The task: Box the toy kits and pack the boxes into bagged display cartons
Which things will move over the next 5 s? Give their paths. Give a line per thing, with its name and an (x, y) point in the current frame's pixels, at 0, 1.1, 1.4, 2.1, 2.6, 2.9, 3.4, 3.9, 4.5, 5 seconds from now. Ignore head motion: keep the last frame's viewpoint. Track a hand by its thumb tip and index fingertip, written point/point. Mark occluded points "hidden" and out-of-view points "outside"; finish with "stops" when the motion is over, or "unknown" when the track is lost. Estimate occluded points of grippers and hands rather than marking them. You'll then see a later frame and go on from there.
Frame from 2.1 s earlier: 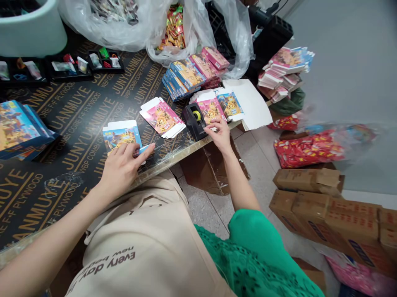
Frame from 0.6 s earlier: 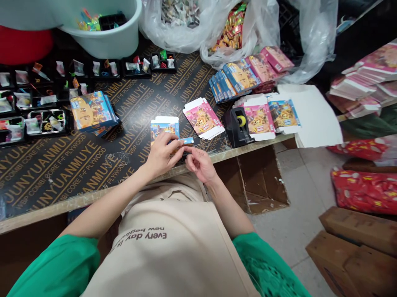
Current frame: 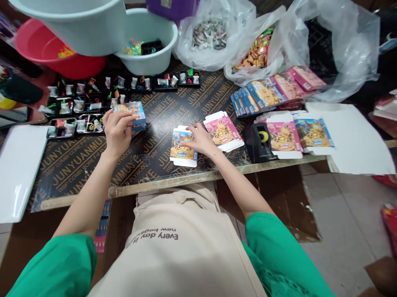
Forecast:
blue toy kit box: (184, 146) (180, 153) (207, 143) (187, 160) (180, 152) (187, 149) (186, 160) (185, 160) (186, 162) (196, 154)
flat blue box blank: hidden (176, 153) (174, 145) (177, 144) stops
left hand: (134, 124)/(138, 121) (179, 161)/(189, 148) (166, 140)/(180, 143) (182, 171)/(200, 148) (185, 167)/(189, 149) (186, 158)/(184, 150) (176, 149)/(177, 147) (183, 151)/(179, 149) (179, 161)/(179, 160) (191, 154)/(204, 147)
right hand: (182, 145)/(187, 130) (182, 151)/(194, 147) (207, 139)/(214, 136) (186, 152)/(199, 148) (199, 155)/(201, 132) (189, 154)/(190, 147) (198, 143)/(190, 147) (197, 147)/(196, 149) (194, 155)/(194, 156) (279, 156)/(280, 151)

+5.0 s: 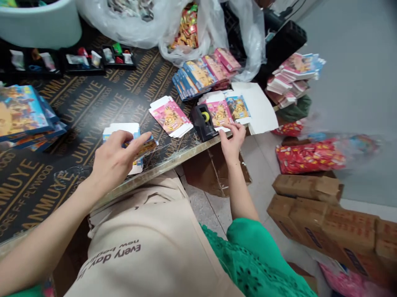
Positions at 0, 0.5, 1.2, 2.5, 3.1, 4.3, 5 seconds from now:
blue toy kit box: (139, 147) (145, 146) (145, 143) (104, 159) (117, 146) (103, 144) (111, 139)
flat blue box blank: (122, 139) (122, 139) (122, 139) (117, 152) (117, 139) (86, 132) (86, 132)
black tray with toy kit: (118, 58) (118, 58) (118, 58) (118, 58) (118, 58) (116, 57) (142, 130)
left hand: (135, 148)/(148, 136) (140, 150)/(159, 140) (140, 146)/(147, 135) (95, 175)/(101, 164) (128, 155)/(125, 133) (118, 156)/(110, 122) (131, 150)/(108, 118)
right hand: (218, 129)/(218, 125) (217, 131)/(218, 132) (183, 140)/(177, 139) (120, 137)/(128, 124) (137, 127)/(132, 113) (128, 71)/(116, 44) (149, 139)/(125, 113)

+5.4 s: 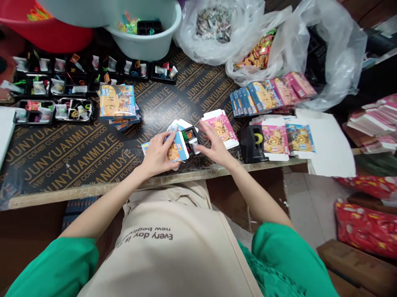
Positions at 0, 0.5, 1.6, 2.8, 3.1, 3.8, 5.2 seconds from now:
blue toy kit box: (169, 148) (169, 151) (183, 158) (183, 160) (191, 158) (197, 154) (197, 150)
left hand: (178, 161)/(178, 132) (179, 161)/(179, 135) (175, 147)/(175, 149) (177, 156)/(176, 159) (190, 157)/(198, 151) (198, 155)/(215, 153) (205, 152)/(209, 149)
right hand: (192, 149)/(192, 125) (189, 145)/(192, 132) (186, 143)/(188, 141) (193, 152)/(193, 151) (210, 160)/(210, 153) (270, 160)/(269, 161) (269, 147)/(261, 155)

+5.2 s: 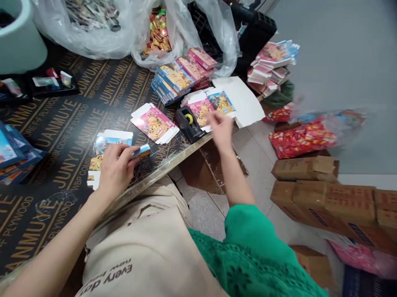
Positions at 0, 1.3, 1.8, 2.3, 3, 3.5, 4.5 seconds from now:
blue toy kit box: (135, 154) (63, 124) (46, 122) stops
white-lined display carton: hidden hidden (80, 53) (115, 147) (136, 157) (130, 161) (137, 169)
left hand: (139, 154)/(142, 150) (102, 135)/(99, 122) (114, 125)/(112, 113) (66, 167)/(64, 150) (103, 148)/(94, 144) (93, 132)/(92, 133) (99, 140)/(99, 140)

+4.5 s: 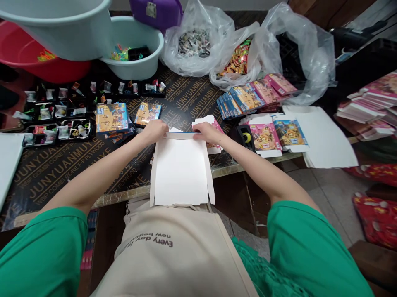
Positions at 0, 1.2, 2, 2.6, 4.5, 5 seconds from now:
blue toy kit box: (148, 113) (148, 113) (148, 113) (148, 113) (134, 82) (119, 110)
white-lined display carton: (182, 167) (183, 143) (179, 154) (181, 160) (184, 134) (184, 134)
stack of blue toy kit boxes: (118, 131) (118, 131) (118, 131) (118, 131) hidden (122, 123)
left hand: (164, 134)/(164, 135) (144, 133)/(154, 119) (162, 130)/(157, 131) (163, 137)/(162, 137) unknown
right hand: (195, 137)/(194, 135) (206, 133)/(224, 113) (192, 130)/(196, 120) (192, 136)/(190, 136) (123, 93)/(125, 69) (123, 97)/(128, 96)

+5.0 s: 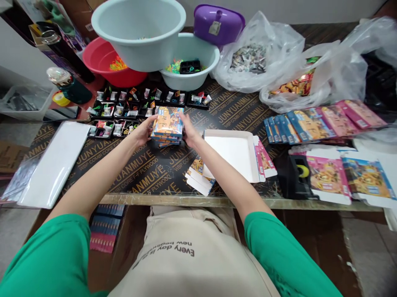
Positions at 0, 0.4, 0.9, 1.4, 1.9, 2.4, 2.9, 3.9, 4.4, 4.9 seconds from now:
blue toy kit box: (169, 120) (167, 140) (178, 158) (175, 157) (179, 162) (229, 167) (202, 185) (212, 197) stops
white-lined display carton: (231, 156) (231, 156) (231, 156) (231, 156) (231, 156) (231, 157) (225, 168) stops
stack of blue toy kit boxes: (167, 132) (168, 143) (178, 145) (175, 144) (178, 148) (227, 156) (202, 169) (210, 181) stops
stack of blue toy kit boxes: (297, 126) (297, 126) (297, 126) (297, 126) (297, 126) (297, 126) (297, 126) (309, 129) (262, 117) (253, 117)
left hand: (160, 114)/(165, 122) (166, 137)/(164, 118) (177, 160)/(193, 126) (167, 162)/(167, 122) (172, 165)/(171, 128) (201, 157)/(197, 143) (189, 134)/(201, 144) unknown
right hand: (177, 110)/(177, 108) (194, 129)/(196, 118) (203, 129)/(199, 119) (196, 119)/(177, 122) (190, 176)/(197, 120) (223, 174)/(226, 134) (192, 192)/(189, 154) (323, 129)/(309, 126) (324, 120)/(324, 108) (287, 103)/(264, 102)

